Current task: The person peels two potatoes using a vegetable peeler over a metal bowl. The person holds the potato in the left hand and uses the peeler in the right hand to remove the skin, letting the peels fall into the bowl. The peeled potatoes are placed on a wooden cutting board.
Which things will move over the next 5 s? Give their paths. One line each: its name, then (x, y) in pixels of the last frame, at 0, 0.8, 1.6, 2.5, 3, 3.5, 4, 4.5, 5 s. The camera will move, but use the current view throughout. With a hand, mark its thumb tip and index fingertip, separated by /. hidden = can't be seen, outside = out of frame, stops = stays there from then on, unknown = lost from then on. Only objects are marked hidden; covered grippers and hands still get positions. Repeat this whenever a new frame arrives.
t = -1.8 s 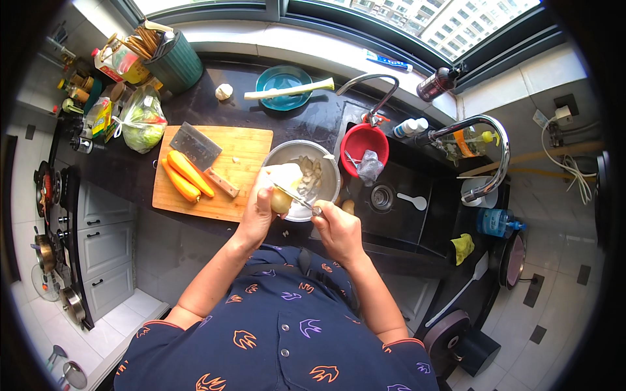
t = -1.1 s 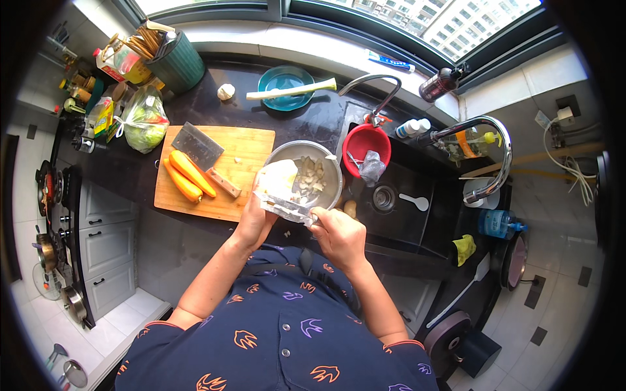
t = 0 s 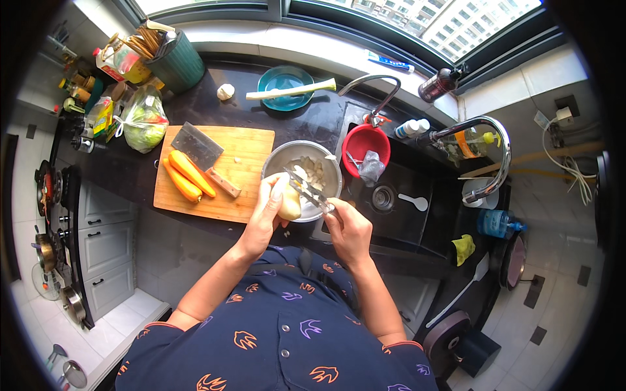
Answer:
smaller peeled potato: (288, 197) (272, 194) (233, 150) (250, 141) stops
left hand: (273, 187)/(285, 175) (266, 191)/(270, 177) (243, 153)/(235, 141) (239, 163)/(236, 163) (237, 163)/(235, 158) (237, 165)/(236, 162) (281, 167)/(283, 163) (300, 191)/(309, 178) (296, 191)/(302, 178)
right hand: (325, 209)/(329, 199) (326, 205)/(324, 210) (314, 211)/(317, 211) (319, 211)/(321, 210) (321, 216)/(327, 207) (319, 213)/(325, 203) (323, 212)/(329, 201) stops

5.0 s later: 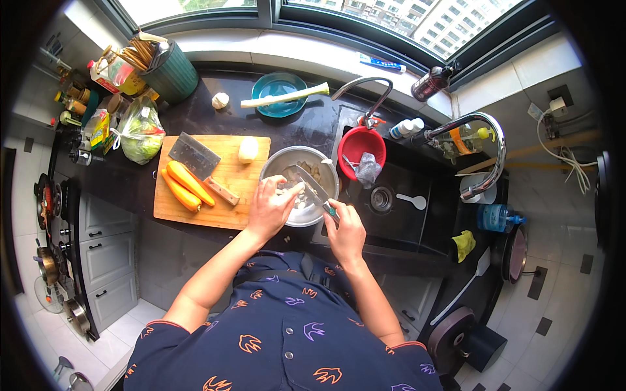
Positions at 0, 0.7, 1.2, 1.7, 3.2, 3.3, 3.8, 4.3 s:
metal vegetable peeler: (314, 190) (310, 190) (311, 190) (310, 189) (318, 191) (316, 191) (314, 189) (332, 187)
left hand: (294, 197)/(300, 184) (305, 198)/(299, 195) (295, 191)/(296, 183) (292, 192)/(296, 177) (294, 185)/(294, 175) (297, 186)/(295, 175) (293, 196)/(295, 189) (299, 198)/(295, 184)
right hand: (327, 216)/(332, 203) (324, 216)/(329, 204) (324, 216)/(329, 203) (324, 214)/(329, 202) (331, 212)/(319, 211) (330, 213)/(318, 212) (327, 215)/(321, 212) (340, 215)/(334, 211)

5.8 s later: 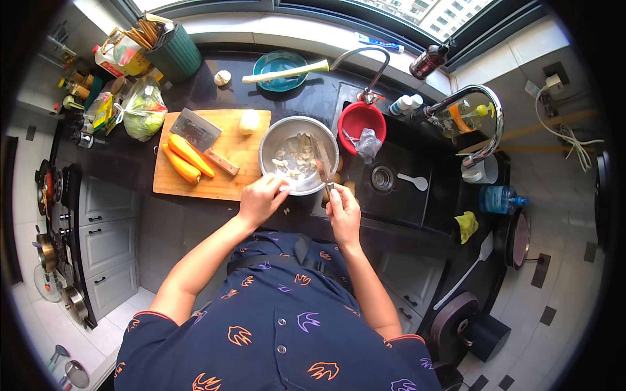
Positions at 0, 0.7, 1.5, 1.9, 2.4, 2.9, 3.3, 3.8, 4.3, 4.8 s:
metal vegetable peeler: (324, 166) (334, 184) (395, 194) (396, 215) (399, 213) (397, 202) (322, 179) (267, 190) (267, 176) (267, 182)
larger oval potato: hidden hidden hidden (329, 180) (326, 180) (364, 189) (294, 178) (268, 181) (259, 186) (258, 192)
left hand: (288, 193)/(285, 186) (287, 211)/(284, 209) (338, 194)/(348, 185) (345, 201)/(347, 189) (328, 177)/(325, 174) (363, 194)/(350, 179) (275, 168)/(297, 165) (254, 171)/(277, 170) (242, 170)/(264, 173) (239, 175)/(264, 175)
right hand: (333, 192)/(328, 187) (342, 215)/(337, 209) (392, 222)/(386, 216) (392, 239)/(387, 234) (396, 237)/(391, 232) (393, 227)/(388, 221) (332, 207)/(338, 197) (285, 205)/(294, 198) (281, 190)/(289, 187) (284, 194)/(291, 188)

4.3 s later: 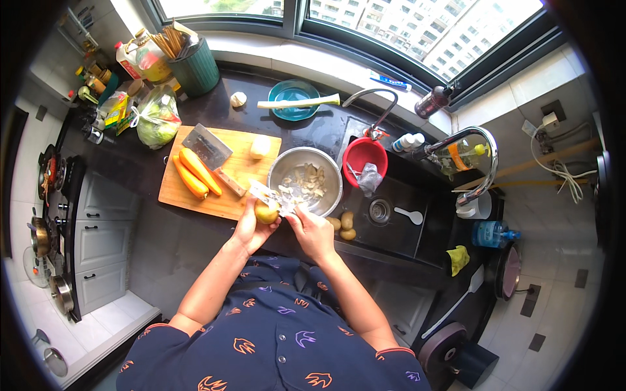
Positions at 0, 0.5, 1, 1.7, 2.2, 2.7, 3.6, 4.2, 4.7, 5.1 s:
metal vegetable peeler: (275, 200) (274, 207) (308, 188) (292, 202) (282, 203) (297, 189) (269, 204) (302, 189) (289, 196) (311, 190)
larger oval potato: (267, 209) (266, 215) (277, 201) (270, 204) (280, 209) (276, 205) (279, 192) (276, 197) (277, 202) (272, 203)
left hand: (252, 192)/(271, 197) (248, 196)/(271, 199) (263, 189)/(284, 191) (257, 190)/(279, 194) (266, 195)/(285, 193) (262, 189)/(281, 193) (262, 186)/(285, 184) (257, 188)/(278, 184) (264, 188)/(278, 184) (251, 192)/(278, 192)
right hand: (287, 215)/(295, 213) (289, 219)/(296, 215) (311, 211)/(317, 209) (303, 224)/(308, 223) (296, 223)/(303, 217) (310, 210)/(316, 216) (284, 223)/(294, 215) (312, 208)/(319, 213) (298, 215)/(307, 212) (320, 211)/(328, 216)

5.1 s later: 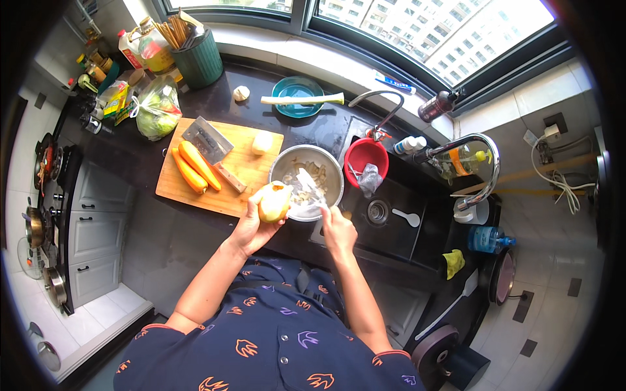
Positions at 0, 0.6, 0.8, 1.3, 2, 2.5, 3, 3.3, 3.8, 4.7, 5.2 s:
metal vegetable peeler: (312, 189) (278, 202) (283, 196) (280, 200) (277, 203) (300, 190) (311, 186) (311, 190) (298, 200) (309, 184) (296, 191)
left hand: (252, 189)/(279, 190) (268, 188)/(283, 183) (265, 189)/(280, 186) (264, 191)/(281, 188) (265, 190)/(286, 189) (272, 187)/(282, 182) (272, 198)/(278, 185) (290, 214)/(285, 185) (262, 190)/(287, 189) (267, 187)/(288, 189) (263, 192)/(282, 194)
right hand: (320, 210)/(327, 216) (290, 222)/(304, 224) (297, 215)/(309, 219) (298, 222)/(308, 224) (294, 223)/(305, 224) (310, 214)/(314, 219) (321, 209)/(324, 220) (324, 216)/(325, 223) (310, 224)/(316, 228) (319, 209)/(324, 218) (309, 208)/(314, 216)

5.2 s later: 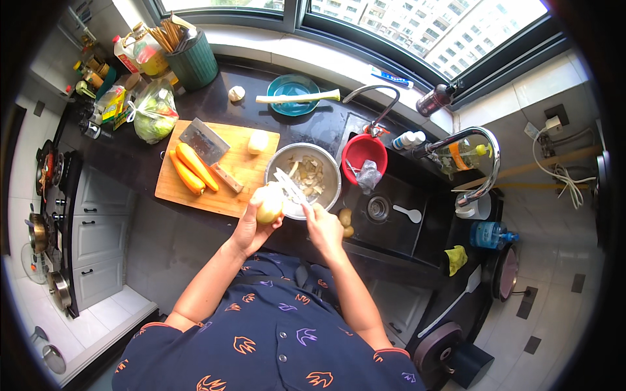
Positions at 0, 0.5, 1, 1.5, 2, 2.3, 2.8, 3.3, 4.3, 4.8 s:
metal vegetable peeler: (292, 190) (272, 199) (282, 191) (302, 188) (273, 198) (302, 186) (289, 184) (283, 187) (306, 191) (306, 193)
left hand: (257, 192)/(277, 193) (256, 188)/(278, 186) (264, 192)/(278, 187) (254, 188)/(278, 188) (254, 188)/(276, 187) (252, 187)/(275, 186) (249, 192)/(276, 192) (270, 192)/(283, 185) (289, 216)/(282, 187) (294, 222)/(284, 185)
right hand: (306, 206)/(311, 214) (289, 220)/(304, 223) (301, 215)/(309, 221) (314, 212)/(319, 220) (291, 219)/(302, 220) (313, 211)/(319, 220) (303, 208)/(313, 214) (302, 212)/(311, 219) (319, 213)/(319, 218) (319, 213)/(320, 224)

